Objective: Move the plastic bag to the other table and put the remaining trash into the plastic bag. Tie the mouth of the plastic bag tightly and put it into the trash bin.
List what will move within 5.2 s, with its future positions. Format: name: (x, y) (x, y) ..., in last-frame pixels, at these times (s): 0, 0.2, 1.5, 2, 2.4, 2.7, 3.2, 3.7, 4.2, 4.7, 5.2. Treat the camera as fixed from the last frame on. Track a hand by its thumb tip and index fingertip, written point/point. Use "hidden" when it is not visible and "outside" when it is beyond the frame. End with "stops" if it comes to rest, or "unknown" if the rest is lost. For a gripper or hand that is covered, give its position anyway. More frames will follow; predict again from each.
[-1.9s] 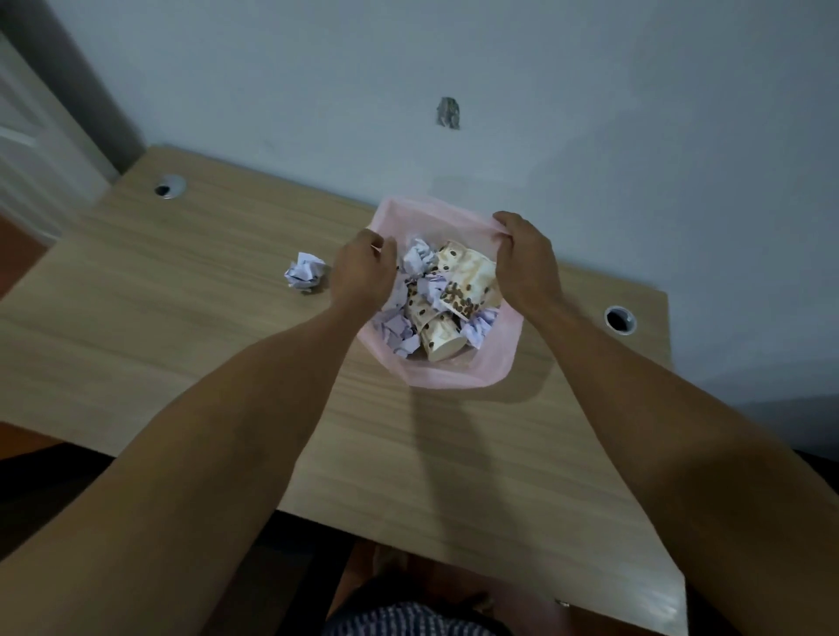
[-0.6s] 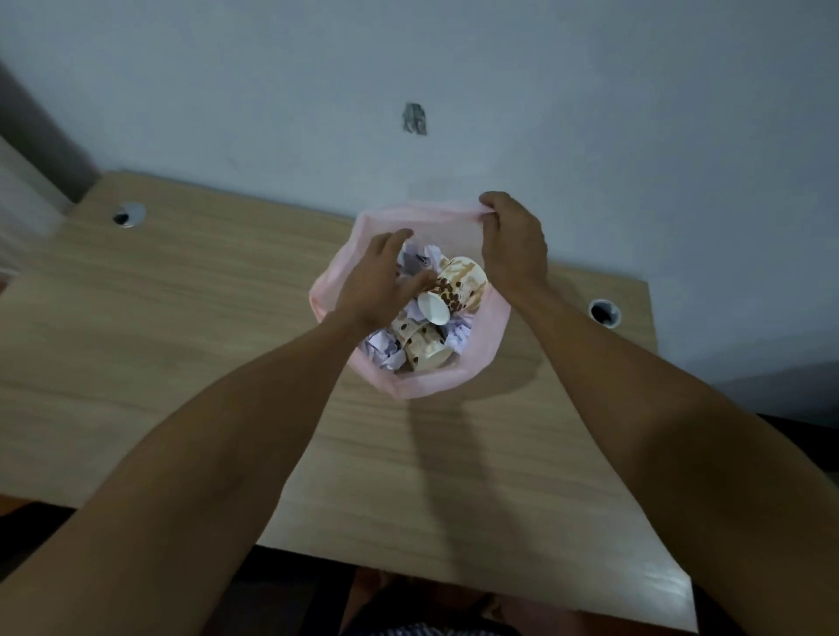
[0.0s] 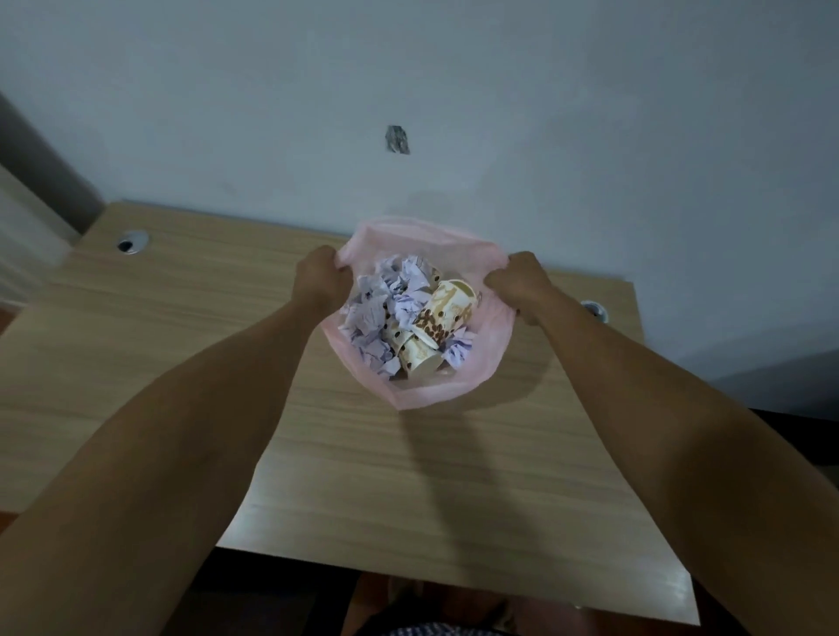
pink plastic trash bag: (419, 315) (434, 292) (498, 290) (494, 271) (500, 271) (496, 271) (486, 290) (493, 300) (467, 314) (468, 318) (466, 326)
left hand: (341, 269)/(334, 276) (351, 222)/(341, 234) (324, 160)/(332, 161) (338, 150)/(343, 142) (367, 177)/(354, 160) (348, 138)/(342, 166) (369, 146)/(318, 159) (483, 224)/(465, 242) (460, 210)/(468, 216) (450, 245)/(465, 239) (472, 239)/(448, 266)
right hand: (489, 283)/(491, 282) (513, 237)/(526, 242) (719, 232)/(727, 218) (714, 221)/(703, 215) (691, 217)/(709, 203) (708, 207)/(712, 213) (695, 227)/(691, 234) (702, 247)/(686, 242) (524, 240)/(521, 253) (539, 244)/(517, 228) (522, 276)/(513, 273)

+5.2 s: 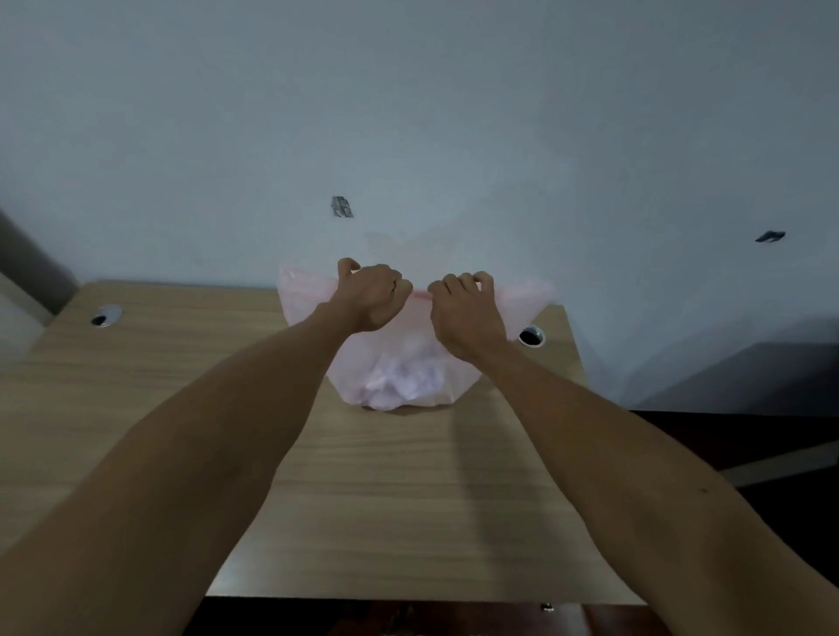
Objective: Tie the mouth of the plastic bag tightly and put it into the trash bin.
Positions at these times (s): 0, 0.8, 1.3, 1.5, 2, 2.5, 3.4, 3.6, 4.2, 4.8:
pink plastic trash bag: (406, 349) (412, 365) (410, 372) (406, 372) (402, 375) (411, 370) (393, 376) (392, 377) (415, 365) (428, 371)
left hand: (400, 276)/(385, 300) (406, 322)/(394, 323) (401, 333)/(392, 337) (399, 320)/(390, 342) (397, 330)/(386, 347) (413, 334)/(398, 357) (356, 341)/(334, 350) (395, 332)/(389, 337) (391, 303)/(395, 298) (423, 297)/(422, 288)
right hand: (447, 303)/(441, 302) (437, 299)/(442, 320) (427, 313)/(434, 333) (433, 342)/(431, 333) (425, 335)/(429, 341) (468, 347)/(483, 340) (402, 349)/(432, 323) (404, 349)/(430, 326) (449, 309)/(439, 292) (445, 297)/(444, 294)

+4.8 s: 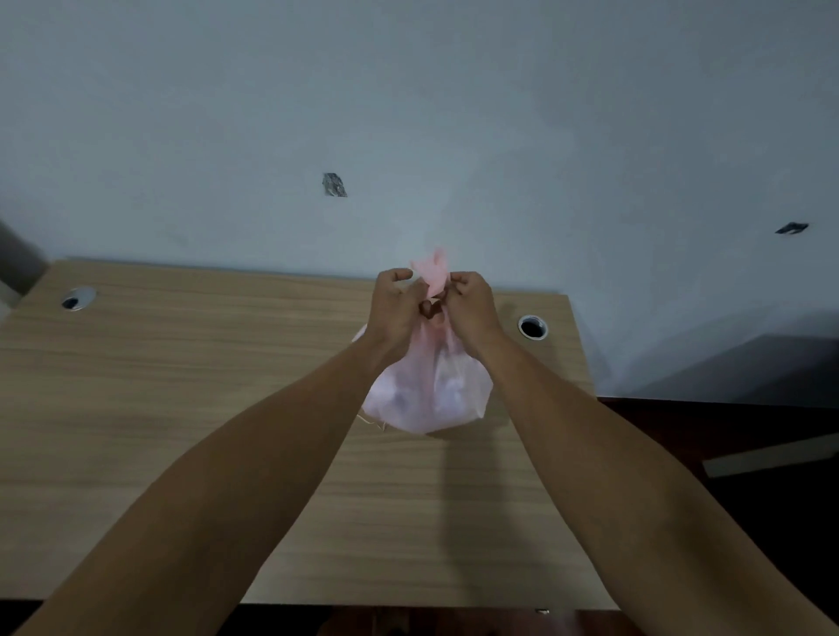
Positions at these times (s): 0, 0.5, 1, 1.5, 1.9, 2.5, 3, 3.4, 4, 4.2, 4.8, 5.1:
pink plastic trash bag: (426, 370) (421, 370) (424, 369) (437, 369) (414, 369) (406, 360) (400, 372) (415, 381) (426, 391) (424, 397) (413, 394) (414, 392)
left hand: (422, 290)/(422, 280) (423, 289)/(421, 296) (444, 300)/(419, 300) (445, 307)/(422, 302) (425, 289)/(405, 290) (391, 288)/(375, 300) (358, 316)/(334, 326) (421, 295)/(408, 318) (429, 320)/(439, 322) (440, 327)/(425, 318) (425, 317)/(408, 324) (418, 320)/(394, 319)
right hand: (446, 290)/(445, 286) (425, 302)/(424, 291) (456, 280)/(454, 286) (471, 271)/(472, 273) (467, 275)/(472, 313) (441, 310)/(451, 328) (477, 347)/(485, 358) (438, 312)/(433, 316) (444, 322)/(443, 310) (436, 325)/(438, 318) (431, 314)/(439, 318) (434, 305)/(440, 313)

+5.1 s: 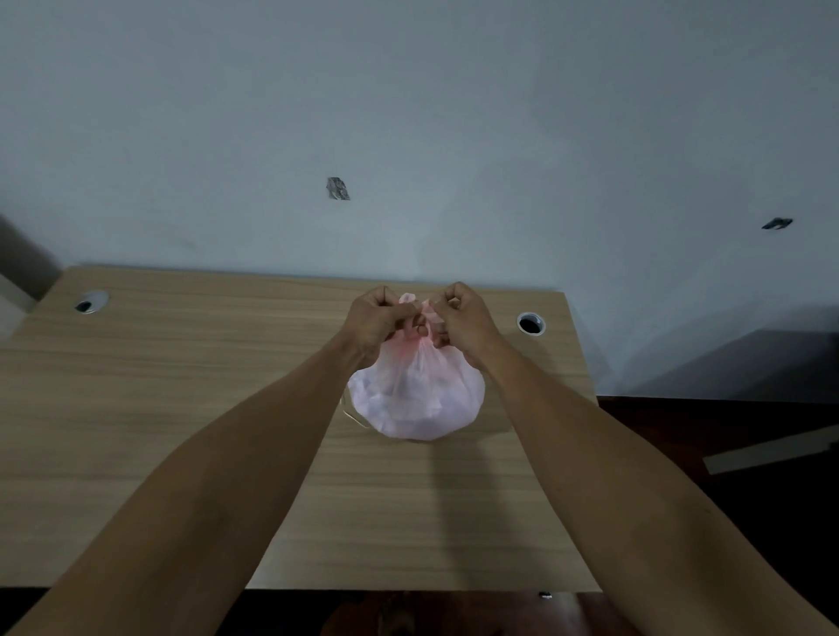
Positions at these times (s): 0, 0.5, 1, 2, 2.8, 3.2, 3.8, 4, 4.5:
pink plastic trash bag: (417, 382) (418, 379) (417, 373) (408, 358) (402, 346) (322, 338) outside outside hidden
left hand: (420, 312)/(397, 311) (423, 315)/(410, 320) (418, 304)/(404, 305) (370, 316)/(349, 318) (361, 321)/(361, 316) (255, 320)/(260, 311) outside outside unknown
right hand: (435, 299)/(441, 306) (436, 318)/(436, 317) (451, 313)/(450, 318) (454, 331)/(462, 331) (453, 330)/(446, 329) (384, 314)/(375, 305) outside outside unknown

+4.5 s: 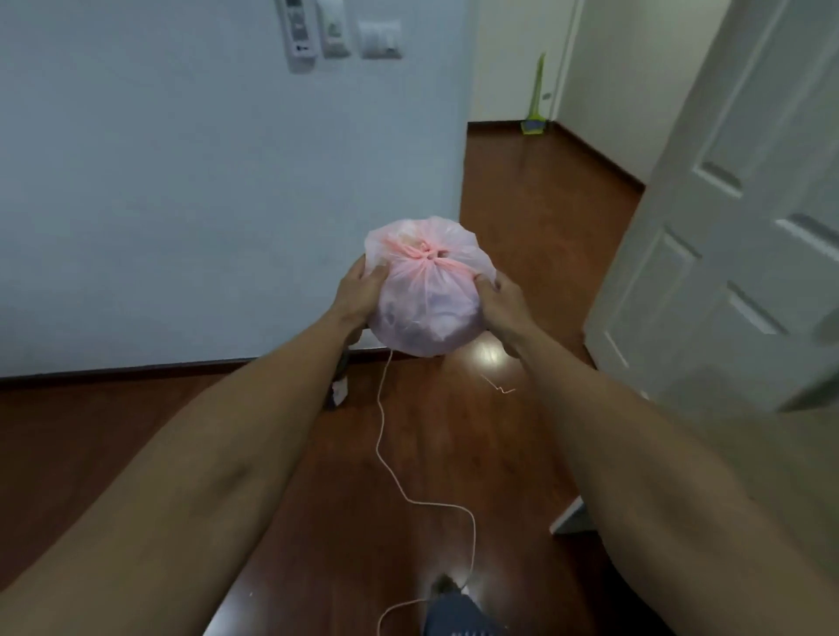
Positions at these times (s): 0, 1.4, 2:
pink plastic trash bag: (427, 286) (284, 294) (309, 350)
left hand: (384, 261)/(383, 254) (259, 285)/(260, 285) (291, 339)/(293, 346)
right hand: (480, 276)/(477, 274) (308, 285)/(312, 287) (327, 338)/(332, 341)

